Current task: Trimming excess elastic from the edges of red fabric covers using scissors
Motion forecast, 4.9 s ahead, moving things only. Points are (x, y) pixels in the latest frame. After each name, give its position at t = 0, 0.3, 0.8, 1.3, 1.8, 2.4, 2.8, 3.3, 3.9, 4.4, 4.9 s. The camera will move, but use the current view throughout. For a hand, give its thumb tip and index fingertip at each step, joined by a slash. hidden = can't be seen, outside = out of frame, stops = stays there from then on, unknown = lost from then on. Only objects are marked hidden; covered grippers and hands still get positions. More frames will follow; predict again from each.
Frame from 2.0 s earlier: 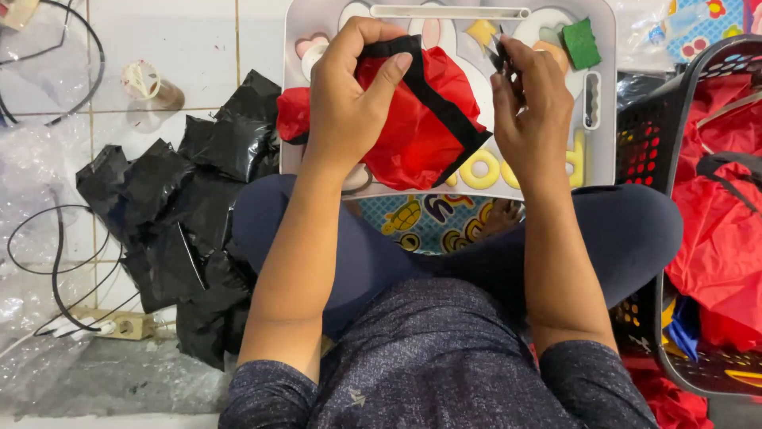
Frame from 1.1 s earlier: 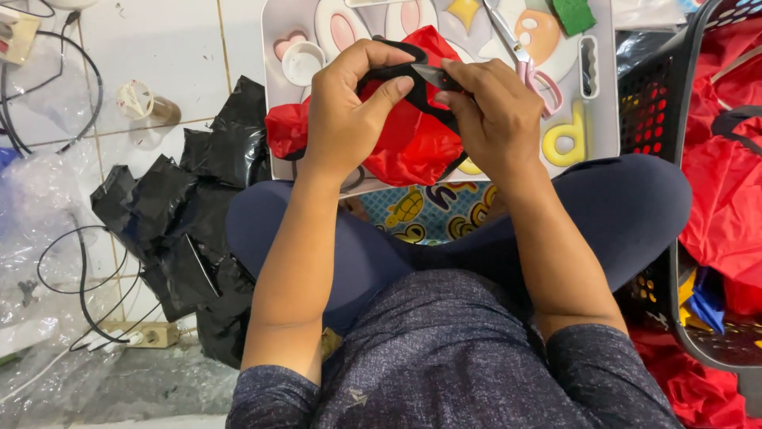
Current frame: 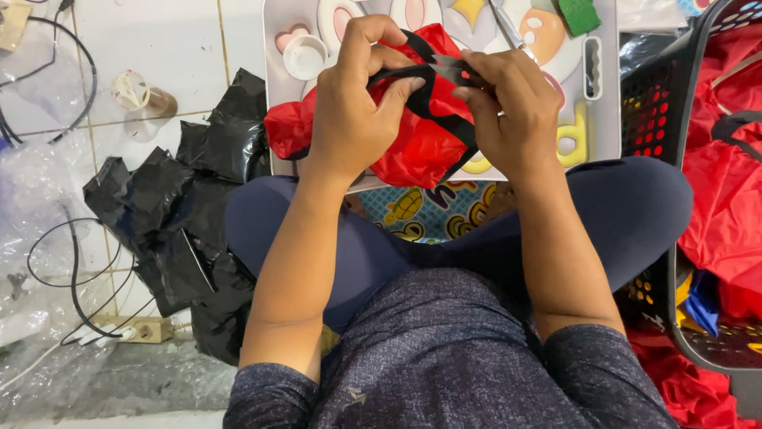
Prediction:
red fabric cover with black elastic: (414, 124) (413, 124) (417, 129) (420, 132) (423, 122) (424, 122) (425, 120) (428, 122) (425, 131) (430, 129) (430, 138)
small black thread snips: (458, 72) (456, 75) (480, 88) (502, 68) (504, 63) (477, 65) (466, 77) (516, 56) (497, 93) (474, 146) (480, 148)
left hand: (417, 83)/(395, 37) (418, 85)/(399, 39) (433, 101)/(414, 49) (421, 91)/(433, 87) (415, 76)/(421, 74) (422, 84)/(423, 82) (421, 83)/(424, 82) (410, 75)/(421, 76) (437, 95)/(436, 82) (433, 86)/(427, 112) (454, 110)/(451, 95)
right hand: (463, 87)/(467, 60) (462, 88)/(466, 65) (455, 101)/(457, 63) (471, 83)/(476, 76) (492, 74)/(511, 36) (483, 74)/(479, 71) (464, 88)/(474, 69) (516, 72)/(523, 37) (469, 92)/(475, 79) (463, 105)/(479, 116) (465, 107)/(484, 118)

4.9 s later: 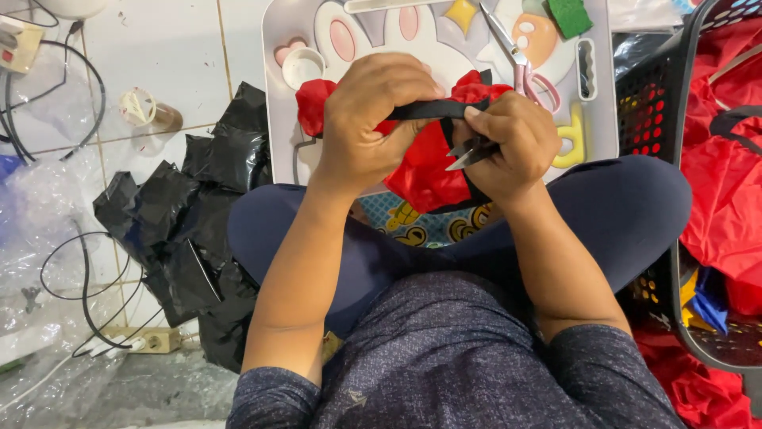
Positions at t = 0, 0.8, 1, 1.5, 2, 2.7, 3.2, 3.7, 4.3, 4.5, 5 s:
red fabric cover with black elastic: (423, 143) (414, 129) (417, 135) (417, 131) (418, 134) (421, 133) (420, 136) (422, 133) (425, 134) (425, 121) (395, 125)
small black thread snips: (474, 151) (447, 107) (456, 102) (457, 102) (466, 103) (461, 102) (467, 104) (461, 107) (469, 103) (521, 49) (472, 100)
left hand: (444, 115)/(440, 100) (405, 84)/(398, 100) (401, 80)/(399, 96) (402, 84)/(400, 96) (401, 81)/(399, 97) (397, 86)/(396, 101) (417, 88)/(392, 107) (413, 94)/(399, 115) (412, 96)/(394, 117) (383, 76)/(372, 75) (366, 74)/(362, 72)
right hand: (458, 111)/(476, 122) (441, 118)/(454, 95) (439, 114)/(463, 88) (445, 115)/(465, 91) (455, 107)/(473, 94) (445, 114)/(466, 89) (451, 113)/(469, 92) (446, 116)/(465, 98) (446, 114)/(467, 93) (505, 51)/(519, 43) (480, 103)/(493, 99)

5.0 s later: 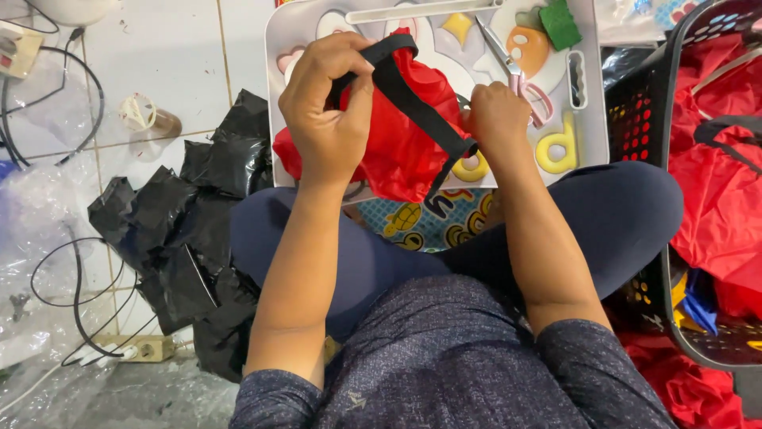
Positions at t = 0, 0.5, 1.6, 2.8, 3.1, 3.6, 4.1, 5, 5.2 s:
red fabric cover with black elastic: (399, 125) (380, 122) (382, 106) (369, 99) (374, 108) (368, 109) (366, 105) stops
pink-handled scissors: (514, 72) (512, 68) (507, 63) (438, 74) (402, 90) (405, 93) (427, 84) (440, 80) (448, 80)
left hand: (372, 77)/(369, 73) (351, 62)/(338, 49) (350, 49)/outside (366, 63)/(328, 4) (368, 67)/(330, 13) (363, 70)/(329, 21) (358, 55)/(326, 12) (354, 49)/(330, 10) (354, 48)/(327, 3)
right hand: (471, 112)/(484, 107) (522, 78)/(535, 105) (528, 110)/(547, 103) (462, 140)/(488, 112) (463, 146)/(466, 108) (462, 134)/(471, 120) (455, 136)/(484, 108) (465, 135)/(492, 114) (461, 142)/(493, 114)

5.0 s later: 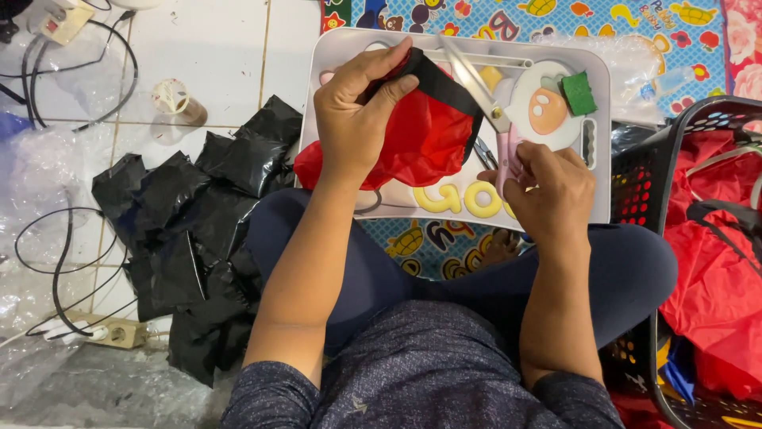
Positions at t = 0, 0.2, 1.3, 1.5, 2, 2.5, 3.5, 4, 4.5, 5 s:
red fabric cover with black elastic: (413, 129) (416, 128) (413, 132) (423, 139) (414, 134) (445, 161) (456, 165) (441, 134) (426, 146) (429, 146)
small black thread snips: (485, 154) (485, 154) (485, 154) (485, 154) (485, 154) (485, 154) (485, 154) (485, 154) (485, 152) (519, 117)
pink-handled scissors: (499, 118) (507, 119) (540, 98) (539, 122) (526, 128) (577, 106) stops
left hand: (417, 82)/(408, 46) (418, 81)/(407, 40) (425, 74)/(409, 50) (416, 79)/(402, 43) (413, 88)/(396, 46) (453, 134)/(476, 111) (453, 131)/(461, 122) (417, 84)/(415, 74) (409, 84)/(397, 80) (408, 82)/(399, 80)
right hand: (489, 173)/(517, 158) (485, 178)/(519, 158) (533, 139)/(548, 141) (528, 156)/(549, 160) (537, 165)/(539, 165) (466, 146)/(489, 124) (536, 118)/(523, 120) (499, 142)/(508, 133) (486, 168)/(486, 156) (507, 137)/(516, 115)

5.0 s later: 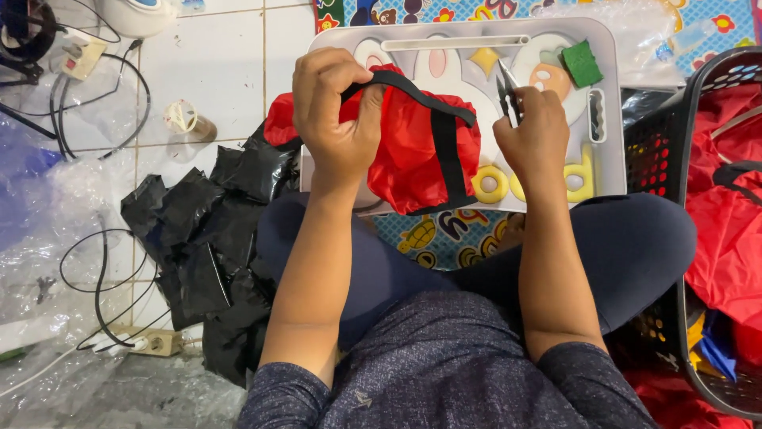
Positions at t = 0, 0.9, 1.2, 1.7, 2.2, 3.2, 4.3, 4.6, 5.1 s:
red fabric cover with black elastic: (411, 141) (443, 133) (441, 133) (445, 146) (442, 143) (467, 135) (425, 94) (410, 94) (416, 101)
small black thread snips: (508, 100) (518, 131) (531, 134) (554, 96) (547, 87) (535, 115) (528, 119) (501, 136) (496, 151)
left hand: (383, 78)/(371, 77) (378, 84)/(378, 88) (350, 86)/(350, 99) (388, 91)/(401, 94) (396, 88)/(404, 78) (454, 122)/(408, 112) (353, 79)/(357, 74) (361, 82)/(365, 72) (412, 96)/(397, 83)
right hand: (506, 121)/(513, 98) (525, 81)/(530, 74) (540, 79)/(541, 79) (524, 68)/(521, 69) (526, 58)/(524, 63) (532, 76)/(539, 60) (525, 74)/(532, 76) (488, 92)/(497, 97) (489, 96)/(493, 97)

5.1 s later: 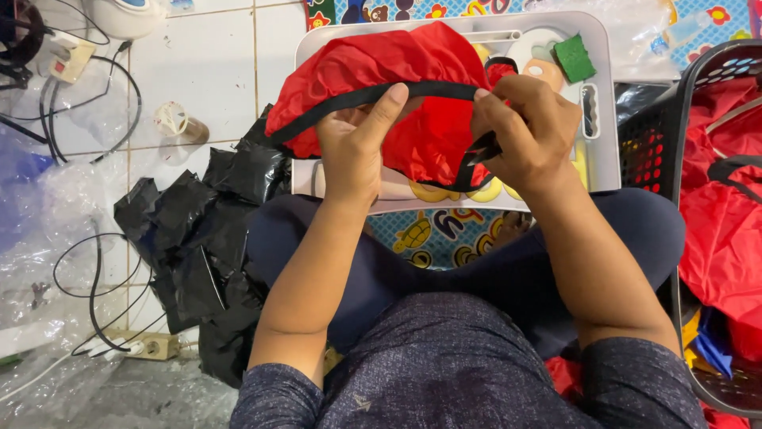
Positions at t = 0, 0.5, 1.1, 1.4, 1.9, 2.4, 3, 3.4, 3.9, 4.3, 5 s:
small black thread snips: (482, 149) (477, 110) (454, 109) (447, 109) (439, 106) (440, 106) (444, 106) (486, 103) (529, 92) (518, 89) (468, 101)
left hand: (399, 96)/(384, 84) (404, 91)/(397, 85) (390, 89)/(387, 76) (392, 90)/(396, 88) (400, 96)/(404, 92) (403, 99)/(405, 93) (405, 99)/(407, 91) (398, 95)/(399, 91) (364, 93)/(382, 90) (346, 89)/(375, 82) (404, 103)/(398, 77)
right hand: (479, 95)/(481, 96) (451, 126)/(458, 84) (446, 113)/(457, 88) (446, 116)/(451, 91) (446, 119)/(450, 99) (447, 120)/(450, 102) (447, 117)/(453, 103) (467, 108)/(492, 85) (507, 74)/(521, 69) (485, 91)/(519, 49) (461, 111)/(477, 92)

